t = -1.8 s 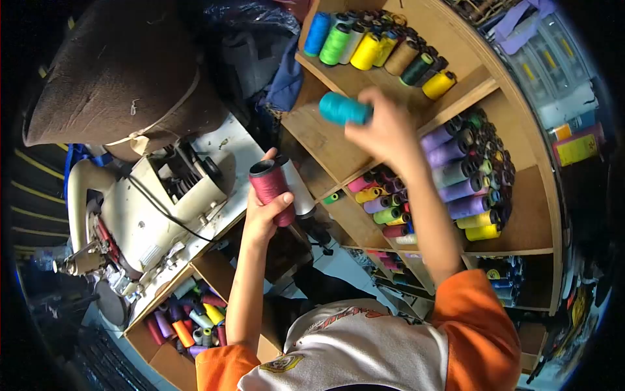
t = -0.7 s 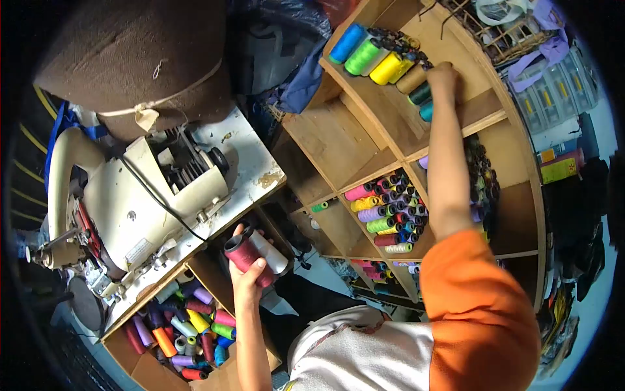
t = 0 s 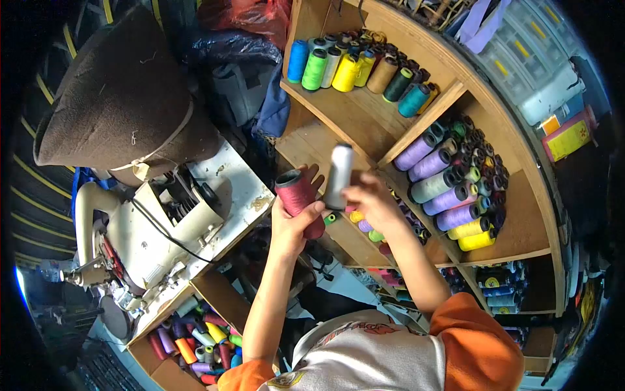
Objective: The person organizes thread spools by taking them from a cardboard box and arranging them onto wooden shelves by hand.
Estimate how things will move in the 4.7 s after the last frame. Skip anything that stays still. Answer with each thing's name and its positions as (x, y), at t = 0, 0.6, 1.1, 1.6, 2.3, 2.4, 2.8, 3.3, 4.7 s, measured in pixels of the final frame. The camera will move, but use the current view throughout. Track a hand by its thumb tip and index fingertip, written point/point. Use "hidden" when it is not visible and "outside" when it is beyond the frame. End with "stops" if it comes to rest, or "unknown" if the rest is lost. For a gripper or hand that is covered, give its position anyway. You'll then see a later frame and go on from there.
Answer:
white thread spool: (339, 177) (372, 76) stops
maroon thread spool: (300, 202) (264, 269) (273, 254) (334, 162) (390, 90) stops
left hand: (322, 205)/(302, 168) (281, 268)/(265, 252) (273, 252)/(262, 230) (313, 194)/(281, 154) (392, 108)/(378, 97) (389, 105)/(377, 97) (378, 100)/(371, 95) (223, 290)/(226, 301) (175, 338)/(151, 339)
right hand: (346, 191)/(339, 180) (362, 86)/(374, 83) (363, 85)/(377, 81) (352, 175)/(355, 152) (395, 206)/(404, 174) (400, 217)/(407, 189) (398, 220)/(400, 199) (277, 287)/(269, 276) (319, 323)/(325, 317)

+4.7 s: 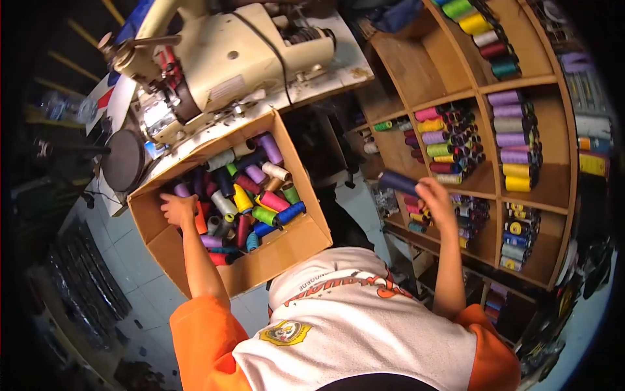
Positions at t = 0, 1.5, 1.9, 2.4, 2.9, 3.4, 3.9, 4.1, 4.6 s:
dark red thread spool: hidden (419, 185) (406, 191) (371, 153) (399, 101) (505, 55) (502, 62) stops
lavender thread spool: hidden (446, 178) (438, 182) (453, 172) (476, 155) (467, 173) (469, 172) (473, 167) (490, 100)
navy thread spool: (399, 183) hidden hidden hidden hidden hidden hidden hidden (480, 117)
left hand: (195, 197)/(161, 195) (421, 178)/(404, 165) (404, 188)/(388, 170) (369, 155)/(353, 145) (394, 112)/(382, 96) (505, 62)/(508, 49) (489, 63)/(488, 59) (493, 67)/(489, 60) (474, 134)/(461, 116)
right hand: (418, 186)/(418, 185) (439, 178)/(417, 164) (430, 186)/(407, 167) (449, 173)/(424, 161) (473, 161)/(455, 148) (461, 180)/(447, 169) (462, 179)/(449, 164) (466, 176)/(453, 162) (470, 123)/(477, 101)

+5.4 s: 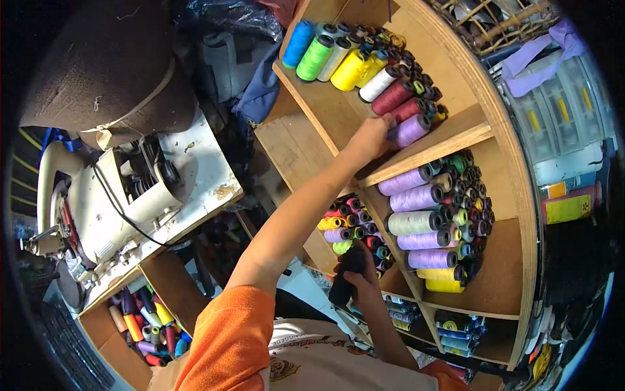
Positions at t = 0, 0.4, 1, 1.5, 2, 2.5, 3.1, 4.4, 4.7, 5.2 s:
navy thread spool: (347, 276) (364, 221) (405, 139) (397, 140) stops
maroon thread spool: hidden hidden hidden (163, 300) (163, 300) (161, 300) (152, 292) (369, 108) (371, 92) (365, 86)
navy thread spool: hidden hidden hidden hidden hidden hidden (130, 328) (164, 325) (169, 325) (175, 317)
gray thread spool with green core: hidden hidden hidden hidden hidden (132, 311) (136, 341) hidden hidden (164, 314)
left hand: (395, 145)/(394, 126) (326, 241)/(337, 205) (385, 157)/(391, 136) (183, 271)/(181, 271) (158, 336)/(150, 330) (138, 314)/(129, 311) (138, 334)/(131, 326) (158, 329)/(153, 289) (162, 326)/(158, 295) (173, 323)/(158, 284)
right hand: (346, 276)/(356, 241) (355, 224)/(386, 196) (356, 264)/(378, 234) (261, 281)/(258, 268) (160, 318)/(158, 304) (161, 308)/(161, 295) (153, 294)/(148, 286) (352, 108)/(370, 117) (370, 79)/(382, 73) (369, 72)/(392, 65)

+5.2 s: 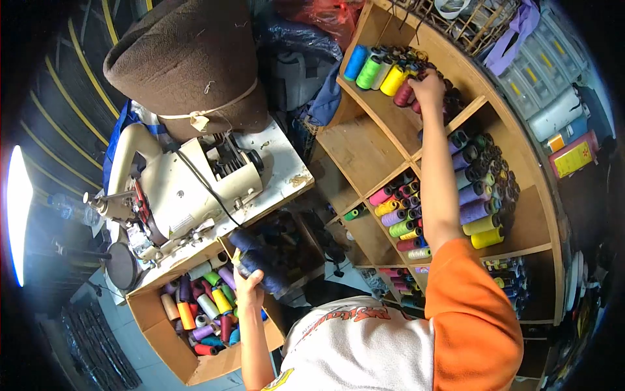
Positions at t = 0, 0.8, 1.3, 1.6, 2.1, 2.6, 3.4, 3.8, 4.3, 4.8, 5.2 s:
navy thread spool: (248, 244) (326, 191) (419, 97) stops
navy thread spool: (263, 270) (305, 230) (280, 246) (277, 255) (313, 208) (388, 138) (430, 106) (427, 110) stops
gray thread spool with green core: (248, 271) (289, 241) (269, 260) (267, 270) (295, 219) (374, 144) (420, 107) (413, 109) (406, 95) (398, 81) (397, 89)
left hand: (261, 274)/(243, 247) (302, 230)/(281, 213) (272, 248)/(262, 233) (271, 257)/(260, 243) (318, 212)/(298, 191) (392, 152)/(380, 134) (419, 112)/(414, 108) (411, 112)/(408, 111) (414, 115)/(409, 113) (404, 90)/(396, 69) (390, 102)/(387, 91)
right hand: (408, 79)/(422, 73) (318, 203)/(338, 199) (411, 99)/(426, 104) (410, 105)/(420, 106) (333, 220)/(323, 193) (389, 174)/(406, 150) (396, 215)/(402, 197) (391, 215)/(397, 198) (395, 216)/(400, 198) (383, 215)/(385, 198) (386, 222)/(389, 206)

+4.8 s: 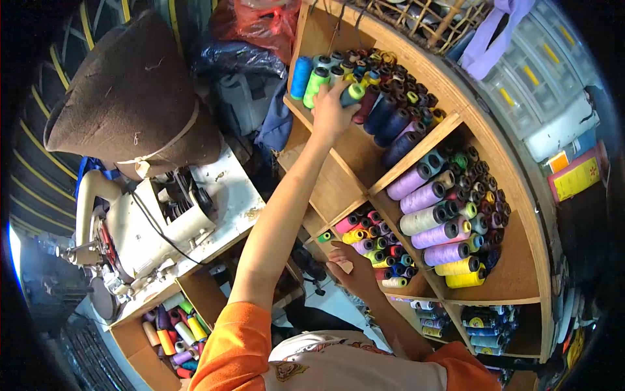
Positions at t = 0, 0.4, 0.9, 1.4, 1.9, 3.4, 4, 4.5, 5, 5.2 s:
yellow thread spool: (196, 328) (196, 328) (196, 328) (196, 328) (195, 326) hidden (330, 101) stops
pale blue thread spool: (185, 333) (185, 333) (185, 333) (185, 333) (174, 330) (197, 319) (363, 124) (367, 114) stops
left hand: (356, 108)/(345, 81) (343, 122)/(338, 110) (258, 232)/(258, 236) (180, 337)/(172, 337) (181, 332)/(175, 331) (207, 333)/(188, 307) (229, 298)/(220, 289) (186, 344)/(183, 340) (170, 343)/(162, 344) (171, 346)/(166, 348)
right hand: (329, 265)/(333, 244) (337, 269)/(341, 250) (297, 279)/(294, 272) (178, 330)/(180, 322) (193, 336)/(203, 330) (254, 194)/(264, 183) (346, 129)/(378, 127) (348, 117)/(370, 117) (217, 303)/(216, 284) (193, 334)/(181, 318)

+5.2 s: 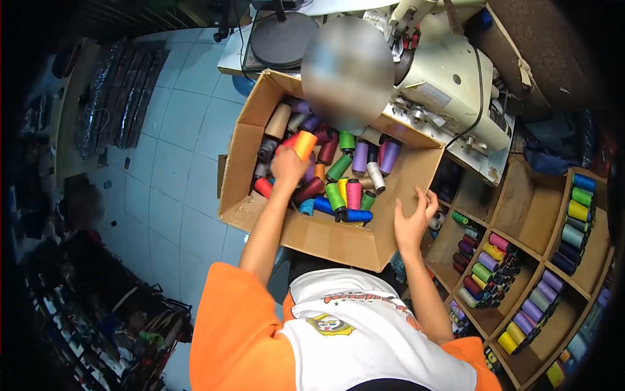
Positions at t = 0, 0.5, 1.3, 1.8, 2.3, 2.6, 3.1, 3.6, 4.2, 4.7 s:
orange thread spool: (304, 147) (386, 188) (567, 250) (563, 248) (569, 247) stops
beige thread spool: (278, 121) (279, 120) (314, 141) (476, 196) (572, 267) (565, 262) (565, 264) (562, 260) stops
royal blue thread spool: (359, 216) (359, 216) (359, 216) (359, 216) (359, 216) (359, 216) (359, 216) (359, 216) (368, 201) (378, 184)
left hand: (306, 161)/(291, 155) (306, 133)/(296, 131) (332, 162)/(318, 138) (488, 224)/(498, 191) (563, 271)/(576, 258) (555, 265)/(568, 253) (555, 262)/(566, 255) (391, 129)/(386, 131) (316, 211)/(304, 187) (320, 202)/(320, 186)
right hand: (405, 201)/(426, 184) (387, 183)/(378, 179) (574, 249)/(578, 254) (574, 252)/(579, 254) (537, 332)/(545, 325) (533, 338)/(540, 333) (531, 332)/(535, 327) (477, 253)/(473, 247) (355, 213)/(354, 208) (370, 179)/(380, 173)

